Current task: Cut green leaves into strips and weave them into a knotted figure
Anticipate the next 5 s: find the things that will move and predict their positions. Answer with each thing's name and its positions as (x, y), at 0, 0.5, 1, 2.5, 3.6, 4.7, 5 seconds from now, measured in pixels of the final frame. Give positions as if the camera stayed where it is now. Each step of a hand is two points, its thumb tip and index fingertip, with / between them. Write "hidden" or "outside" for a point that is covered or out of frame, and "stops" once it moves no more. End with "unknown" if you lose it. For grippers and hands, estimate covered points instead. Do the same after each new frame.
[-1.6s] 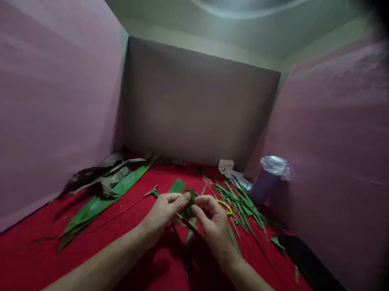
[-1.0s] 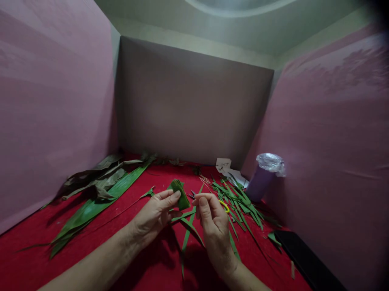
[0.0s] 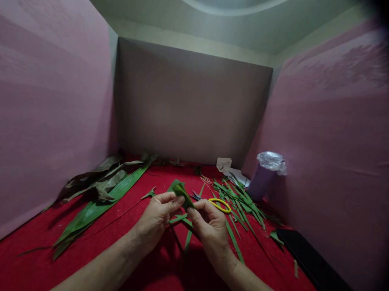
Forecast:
folded green leaf strip: (181, 194) (180, 194) (181, 192) (187, 209) (178, 204) (183, 205) (183, 205)
scissors with red and yellow handles: (211, 202) (211, 202) (211, 202) (211, 202) (202, 206) (200, 222) (200, 221)
left hand: (185, 198)/(189, 199) (185, 198)/(188, 197) (189, 202)/(189, 204) (185, 197)/(186, 198) (177, 190)/(178, 190) (182, 191)/(185, 191) (182, 191)/(184, 192)
right hand: (190, 209)/(191, 215) (189, 209)/(189, 212) (191, 204)/(191, 211) (189, 206)/(188, 213) (192, 205)/(193, 198) (185, 240)/(193, 216) (185, 240)/(193, 216)

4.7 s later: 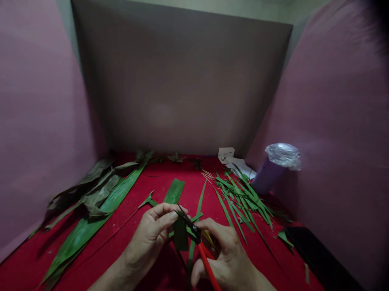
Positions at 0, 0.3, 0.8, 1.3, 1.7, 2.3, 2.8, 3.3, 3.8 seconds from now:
folded green leaf strip: (181, 231) (180, 231) (181, 231) (179, 232) (180, 232) (180, 233) (179, 232) (180, 228) (180, 223)
scissors with red and yellow handles: (202, 245) (202, 245) (201, 244) (201, 244) (201, 245) (201, 245) (201, 246) (209, 220) (211, 219)
right hand: (186, 273)/(194, 238) (186, 273)/(194, 238) (185, 269)/(195, 237) (187, 275)/(195, 239) (186, 272)/(196, 240) (191, 259)/(196, 241) (190, 258)/(194, 239) (212, 220)/(210, 206) (206, 222)/(200, 210)

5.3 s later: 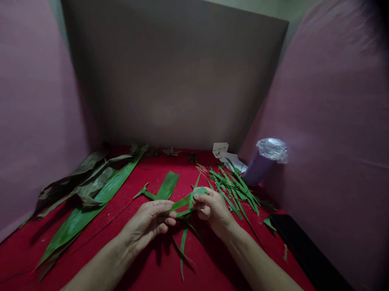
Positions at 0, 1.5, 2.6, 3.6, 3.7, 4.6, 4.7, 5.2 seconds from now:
folded green leaf strip: (184, 202) (185, 196) (179, 222) (176, 215) (176, 215) (178, 219) stops
left hand: (173, 207)/(173, 204) (172, 201)/(170, 197) (182, 219)/(179, 225) (179, 211)/(180, 211) (179, 211)/(180, 212) (181, 214)/(183, 217) (182, 216)/(182, 220) (180, 213)/(178, 213)
right hand: (195, 196)/(199, 194) (197, 193)/(199, 188) (190, 199)/(189, 193) (184, 200)/(188, 213) (184, 200)/(188, 213) (183, 204)/(192, 214) (184, 204)/(193, 215) (195, 190)/(192, 201)

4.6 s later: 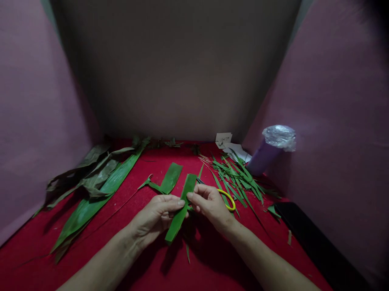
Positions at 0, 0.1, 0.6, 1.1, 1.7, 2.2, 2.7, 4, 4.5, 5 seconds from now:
folded green leaf strip: (182, 208) (184, 208) (183, 207) (183, 202) (174, 194) (173, 195) stops
scissors with red and yellow handles: (219, 195) (219, 195) (213, 195) (209, 196) (212, 222) (204, 232) (199, 234) (198, 238) stops
left hand: (185, 203)/(187, 205) (187, 204)/(187, 208) (184, 201)/(182, 202) (184, 199)/(180, 201) (175, 190)/(172, 192) (174, 189)/(171, 195) stops
right hand: (187, 193)/(196, 203) (188, 193)/(198, 203) (198, 180)/(196, 190) (219, 200)/(212, 197) (204, 240)/(201, 212) (188, 247)/(192, 241) (189, 249)/(187, 242) (184, 245)/(186, 242) stops

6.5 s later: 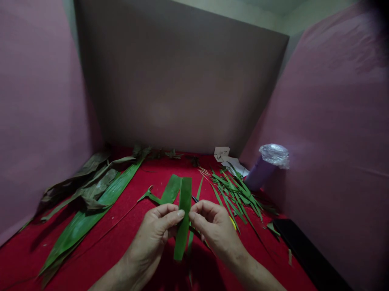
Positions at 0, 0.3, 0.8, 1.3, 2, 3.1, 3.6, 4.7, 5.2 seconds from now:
folded green leaf strip: (184, 217) (184, 219) (184, 219) (183, 218) (186, 219) (186, 220) (189, 222) (194, 228) (192, 230)
left hand: (185, 212)/(182, 214) (186, 212)/(183, 216) (185, 211)/(182, 216) (185, 211)/(183, 214) (187, 213)/(184, 218) (188, 213)/(184, 218) (190, 215)/(186, 220) (194, 222)/(191, 228) (195, 217)/(190, 227)
right hand: (189, 212)/(192, 220) (189, 212)/(192, 220) (189, 211)/(192, 219) (191, 210)/(194, 218) (198, 206)/(195, 214) (190, 211)/(194, 219) (193, 212)/(196, 220) (199, 206)/(203, 216) (197, 207)/(199, 217)

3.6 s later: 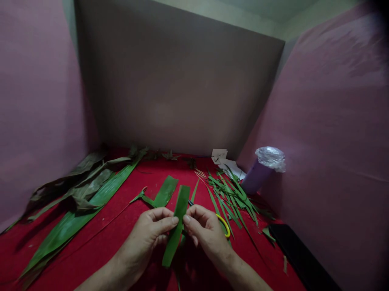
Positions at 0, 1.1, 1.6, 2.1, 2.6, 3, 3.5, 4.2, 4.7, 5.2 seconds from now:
folded green leaf strip: (179, 225) (183, 232) (181, 234) (177, 232) (174, 238) (168, 262) (163, 276) stops
scissors with red and yellow handles: (216, 221) (216, 221) (216, 221) (204, 218) (225, 227) (244, 289) outside outside outside outside
left hand: (180, 218)/(176, 223) (184, 226)/(181, 232) (185, 220)/(179, 231) (180, 217)/(176, 225) (179, 224)/(172, 229) (177, 249)/(171, 247) (175, 265)/(171, 260) (175, 271)/(169, 268) (174, 272)/(170, 268) (173, 269)/(170, 266)
right hand: (183, 215)/(187, 223) (190, 209)/(194, 219) (189, 209)/(190, 220) (213, 222)/(207, 219) (224, 246)/(215, 219) outside outside outside outside outside

